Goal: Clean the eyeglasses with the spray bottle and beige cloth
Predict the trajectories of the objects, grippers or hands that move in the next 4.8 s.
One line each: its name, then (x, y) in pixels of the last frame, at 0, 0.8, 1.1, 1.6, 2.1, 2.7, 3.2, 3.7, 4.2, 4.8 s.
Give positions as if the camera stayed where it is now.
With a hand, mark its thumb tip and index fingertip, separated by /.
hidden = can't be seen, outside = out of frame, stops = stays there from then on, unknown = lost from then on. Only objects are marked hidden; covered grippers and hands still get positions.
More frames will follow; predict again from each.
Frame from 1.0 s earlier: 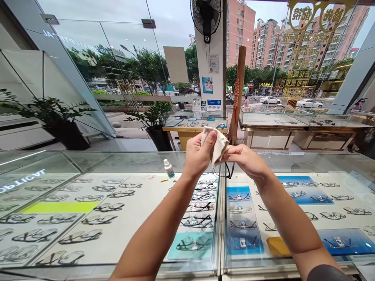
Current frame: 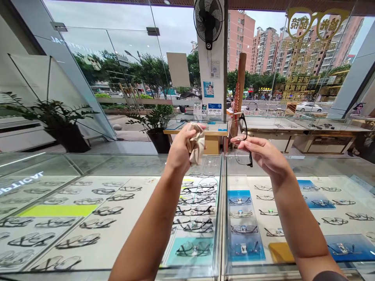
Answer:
beige cleaning cloth: (196, 144) (213, 157) (207, 154) (193, 148) (190, 146) (194, 145) stops
black half-rim eyeglasses: (243, 140) (242, 155) (241, 144) (227, 131) (227, 130) (231, 130) (231, 131) (226, 132) (228, 130) (228, 130)
left hand: (199, 129)/(201, 130) (239, 164)/(228, 133) (236, 155)/(221, 128) (220, 140)/(197, 119) (218, 137)/(200, 121) (220, 137)/(204, 122) (220, 137)/(203, 123) (218, 137)/(199, 122) (218, 136)/(203, 122) (219, 137)/(201, 119)
right hand: (242, 143)/(237, 149) (242, 154)/(245, 166) (253, 141)/(248, 145) (239, 142)/(252, 121) (244, 139)/(251, 123) (246, 140)/(254, 119) (246, 139)/(253, 120) (243, 141)/(247, 123) (244, 139)/(250, 123) (245, 139)/(251, 121)

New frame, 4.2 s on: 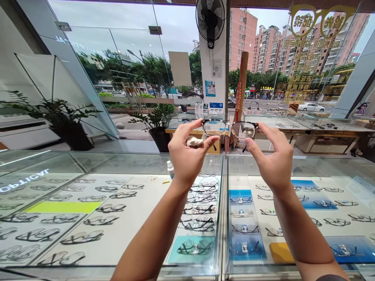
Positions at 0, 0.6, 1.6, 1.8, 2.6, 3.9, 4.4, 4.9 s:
beige cleaning cloth: (195, 142) (196, 143) (198, 143) (197, 146) (203, 146) (201, 144) stops
left hand: (220, 135)/(205, 120) (221, 136)/(203, 117) (221, 136)/(202, 116) (222, 137)/(197, 116) (227, 140)/(207, 122) (222, 138)/(208, 122) (224, 138)/(203, 119) (221, 139)/(200, 117)
right hand: (246, 138)/(253, 122) (247, 138)/(253, 120) (244, 139)/(251, 117) (254, 134)/(254, 120) (264, 127)/(261, 126) (260, 128)/(256, 129) (257, 128)/(252, 129) (256, 128)/(253, 129)

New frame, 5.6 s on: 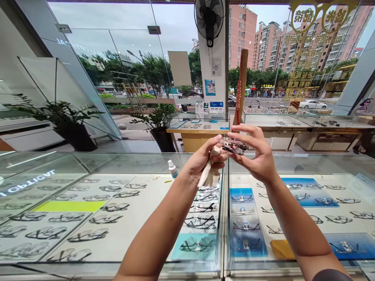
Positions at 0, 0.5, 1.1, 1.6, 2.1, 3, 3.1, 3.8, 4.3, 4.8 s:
beige cleaning cloth: (210, 172) (213, 177) (173, 168) (174, 168) (176, 168) (189, 170) (196, 172) (212, 199) (211, 204) (212, 204)
black half-rim eyeglasses: (234, 146) (232, 141) (209, 164) (201, 175) hidden hidden hidden hidden hidden hidden
thin metal-frame eyeglasses: hidden hidden hidden hidden (205, 166) (224, 164) (227, 169) (234, 177) stops
left hand: (226, 133)/(223, 148) (234, 139)/(232, 155) (181, 160)/(179, 166) (181, 161)/(180, 167) (183, 161)/(181, 167) (198, 165)/(197, 171) (206, 166)/(205, 172) (235, 182)/(230, 181) (233, 181)/(228, 180) (232, 181)/(230, 179)
right hand: (229, 152)/(225, 135) (231, 152)/(231, 147) (210, 170)/(213, 170) (206, 181)/(209, 180) (208, 170)/(207, 171) (228, 164)/(226, 163) (232, 167)/(229, 166) (238, 182)/(230, 182) (236, 180)/(235, 181) (234, 181)/(237, 183)

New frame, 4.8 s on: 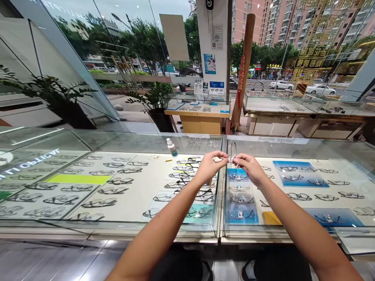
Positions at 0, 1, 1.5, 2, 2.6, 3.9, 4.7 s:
beige cleaning cloth: (210, 180) (226, 165) (222, 165) (167, 152) (171, 160) (215, 173) hidden
thin metal-frame eyeglasses: (232, 158) (236, 154) (244, 149) (256, 144) (253, 146) (241, 157) (238, 160)
small spray bottle: (172, 148) (172, 148) (172, 148) (172, 148) (166, 147) (209, 160) (227, 172)
left hand: (229, 159)/(227, 158) (231, 163)/(234, 162) (232, 162)/(231, 151) (151, 139)/(154, 131) (174, 146)/(170, 145) (203, 139)/(210, 167) (231, 167)/(216, 174)
right hand: (232, 159)/(234, 162) (241, 154)/(243, 156) (251, 146)/(251, 146) (259, 141)/(260, 142) (255, 143)/(256, 143) (240, 156)/(240, 158) (235, 160)/(237, 162)

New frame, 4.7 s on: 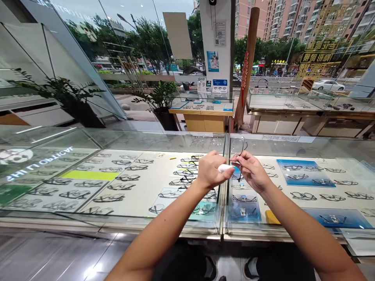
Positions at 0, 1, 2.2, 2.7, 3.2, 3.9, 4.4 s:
beige cleaning cloth: hidden hidden (230, 158) (233, 163) (233, 167) stops
thin metal-frame eyeglasses: (240, 158) (245, 158) (249, 153) (246, 155) (244, 156) (243, 153) (244, 151)
small spray bottle: (229, 170) (180, 147) stops
left hand: (233, 165)/(219, 172) (184, 148)/(181, 147) (225, 145)/(228, 151) (230, 153)/(234, 158) (241, 169)/(239, 166) stops
right hand: (238, 158)/(239, 161) (243, 152)/(246, 155) (247, 150)/(248, 153) (244, 153)/(245, 155) (242, 153)/(244, 155) (240, 157)/(242, 158) (242, 154)/(244, 156)

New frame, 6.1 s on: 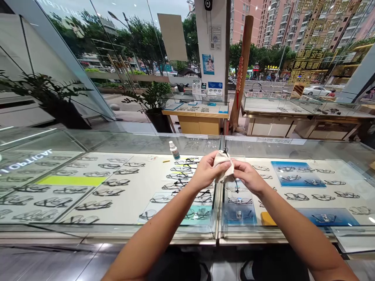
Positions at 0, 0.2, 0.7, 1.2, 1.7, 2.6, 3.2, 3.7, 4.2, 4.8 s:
beige cleaning cloth: (224, 166) (221, 165) (174, 146) (165, 151) (161, 153) (156, 165) (156, 165) (156, 165) hidden hidden
thin metal-frame eyeglasses: (231, 169) (230, 172) (241, 158) (242, 155) (243, 155) (241, 169) (239, 105) (235, 106) (237, 104) (242, 106)
left hand: (231, 162)/(226, 162) (224, 152)/(222, 164) (176, 129)/(174, 135) unknown
right hand: (228, 169)/(230, 174) (226, 172)/(229, 176) (243, 155)/(243, 159) (244, 153)/(245, 156) (244, 153)/(246, 156) (241, 167)/(242, 170) (254, 126)/(273, 94) (251, 115)/(263, 98) (254, 114)/(265, 94) (259, 112)/(273, 90)

